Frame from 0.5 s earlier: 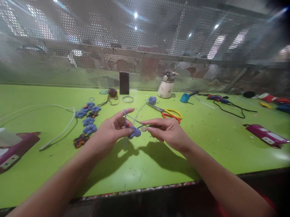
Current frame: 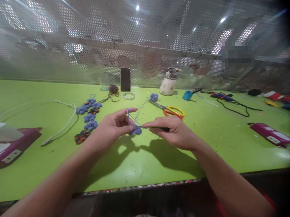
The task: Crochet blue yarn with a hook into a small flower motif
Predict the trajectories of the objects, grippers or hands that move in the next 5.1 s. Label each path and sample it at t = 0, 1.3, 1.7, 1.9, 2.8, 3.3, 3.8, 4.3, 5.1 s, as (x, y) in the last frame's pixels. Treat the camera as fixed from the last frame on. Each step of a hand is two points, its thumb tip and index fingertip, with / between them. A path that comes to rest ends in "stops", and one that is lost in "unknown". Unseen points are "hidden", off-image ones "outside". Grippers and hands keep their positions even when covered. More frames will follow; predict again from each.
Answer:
blue crocheted flower motif with working yarn: (137, 131) (136, 132) (136, 131) (136, 132) (137, 130) (138, 120) (133, 123) (137, 130) (138, 132)
metal crochet hook with green handle: (146, 127) (144, 129) (144, 128) (144, 128) (143, 128) (143, 124) (141, 121) (144, 126) (146, 125)
left hand: (138, 126)/(138, 110) (138, 126)/(137, 113) (138, 126)/(137, 114) (138, 126)/(137, 114) (138, 126)/(137, 113) (139, 122)/(132, 101) (136, 121)/(132, 105) (138, 126)/(144, 118) (139, 129)/(140, 127)
right hand: (152, 130)/(142, 127) (154, 131)/(140, 128) (155, 132)/(141, 129) (156, 132)/(141, 129) (156, 134)/(142, 129) (142, 127)/(137, 124) (154, 129)/(141, 121) (146, 131)/(139, 126) (145, 129)/(139, 125)

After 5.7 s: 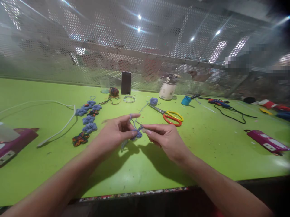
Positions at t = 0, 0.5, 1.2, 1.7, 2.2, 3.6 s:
blue crocheted flower motif with working yarn: (138, 134) (137, 139) (135, 141) (137, 138) (137, 135) (139, 142)
left hand: (141, 133)/(140, 115) (141, 138)/(143, 117) (138, 140)/(142, 122) (135, 136)/(146, 121) (139, 130)/(141, 114) (143, 138)/(139, 108)
right hand: (144, 132)/(139, 126) (142, 135)/(137, 133) (141, 136)/(137, 135) (140, 136)/(140, 135) (145, 131)/(140, 127) (147, 132)/(141, 129)

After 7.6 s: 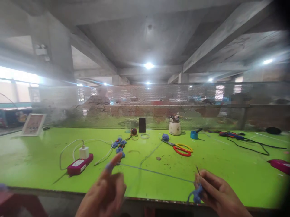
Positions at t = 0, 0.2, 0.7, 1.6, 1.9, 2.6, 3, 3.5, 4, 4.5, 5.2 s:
blue crocheted flower motif with working yarn: (198, 194) (199, 195) (173, 187) (155, 188) (153, 180) (157, 178) (159, 184) (160, 172) (158, 184) (158, 184) (158, 187)
metal crochet hook with green handle: (199, 174) (201, 175) (177, 168) (160, 169) (155, 168) (161, 169) (163, 175) (164, 171) (164, 172) (166, 174) (167, 177)
left hand: (123, 175)/(129, 166) (135, 175)/(133, 181) (138, 161)/(138, 159) (146, 171)/(150, 169) (153, 172)/(146, 152) (160, 173)/(152, 154) (162, 178)/(148, 149) (161, 176)/(155, 155) (160, 179)/(152, 157) (159, 179)/(152, 159) (160, 181)/(154, 161)
right hand: (197, 177)/(199, 182) (198, 177)/(199, 181) (173, 172)/(176, 177) (159, 172)/(162, 181) (153, 170)/(157, 178) (161, 174)/(161, 174) (163, 180)/(159, 174) (163, 174)/(161, 169) (165, 179)/(160, 167) (166, 180)/(161, 171) (169, 183)/(162, 175)

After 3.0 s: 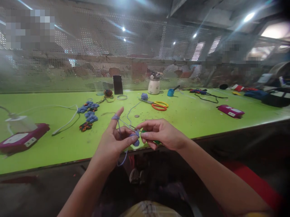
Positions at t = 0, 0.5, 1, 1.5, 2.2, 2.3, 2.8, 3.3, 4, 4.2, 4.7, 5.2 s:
blue crocheted flower motif with working yarn: (136, 140) (137, 129) (134, 141) (134, 140) (135, 143) (135, 143) (136, 143) (137, 146) (137, 150) (136, 150) (138, 148) (139, 134)
metal crochet hook with green handle: (140, 131) (141, 127) (142, 129) (143, 131) (144, 133) (145, 133) (145, 134) (147, 137) (147, 143) (147, 143) (145, 143) (140, 133)
left hand: (139, 135)/(123, 109) (138, 133)/(130, 114) (137, 136)/(128, 116) (135, 136)/(127, 118) (137, 138)/(130, 120) (136, 138)/(131, 120) (136, 138)/(132, 121) (138, 140)/(133, 121) (137, 141)/(136, 125) (137, 142)/(136, 126) (139, 142)/(137, 126) (141, 137)/(128, 115)
right hand: (140, 136)/(135, 131) (140, 131)/(138, 126) (142, 135)/(136, 124) (143, 136)/(138, 128) (146, 138)/(138, 132) (147, 138)/(139, 132) (150, 139)/(140, 134) (152, 142)/(141, 139) (155, 145)/(142, 145) (155, 145)/(142, 147) (155, 142)/(141, 147) (141, 139)/(137, 135)

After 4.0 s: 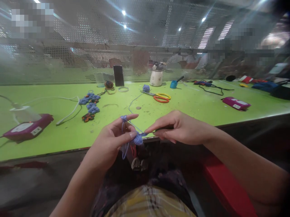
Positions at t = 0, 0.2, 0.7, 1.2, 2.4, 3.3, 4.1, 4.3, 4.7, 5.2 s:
blue crocheted flower motif with working yarn: (138, 139) (138, 140) (139, 137) (140, 124) (144, 139) (140, 140) (147, 136) (145, 139) (154, 137) (148, 140)
metal crochet hook with green handle: (149, 133) (149, 133) (146, 133) (141, 123) (147, 128) (147, 132) (155, 126) (156, 130) (157, 132) (153, 134)
left hand: (139, 131)/(138, 116) (139, 132)/(138, 117) (141, 131)/(138, 117) (143, 127)/(129, 105) (142, 140)/(134, 147) (138, 137)/(131, 100) (147, 135)/(130, 105) (144, 136)/(130, 106) (144, 126)/(131, 103) (138, 120)/(140, 113)
right hand: (157, 135)/(143, 135) (157, 135)/(143, 137) (157, 132)/(142, 137) (143, 129)/(139, 125) (150, 135)/(142, 128) (147, 137)/(141, 134) (157, 132)/(153, 122) (158, 137)/(150, 125) (160, 138)/(151, 129) (155, 138)/(147, 130)

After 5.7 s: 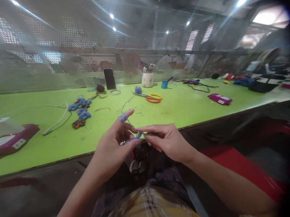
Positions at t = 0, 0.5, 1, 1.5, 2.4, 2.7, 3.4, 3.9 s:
blue crocheted flower motif with working yarn: (137, 137) (138, 143) (138, 145) (139, 147) (140, 148) (140, 148) (143, 147) (141, 145)
metal crochet hook with green handle: (143, 134) (144, 138) (143, 138) (150, 139) (149, 141) (150, 141) (144, 136) (147, 138)
left hand: (142, 137)/(132, 110) (140, 140)/(130, 113) (140, 140)/(130, 117) (144, 143)/(133, 118) (144, 142)/(138, 122) (145, 143)/(137, 120) (145, 143)/(139, 122) (142, 144)/(135, 118)
right hand: (144, 137)/(134, 131) (144, 139)/(135, 133) (145, 140)/(137, 128) (154, 142)/(146, 130) (153, 146)/(145, 136) (153, 145)/(148, 140) (146, 140)/(140, 132) (147, 140)/(139, 135)

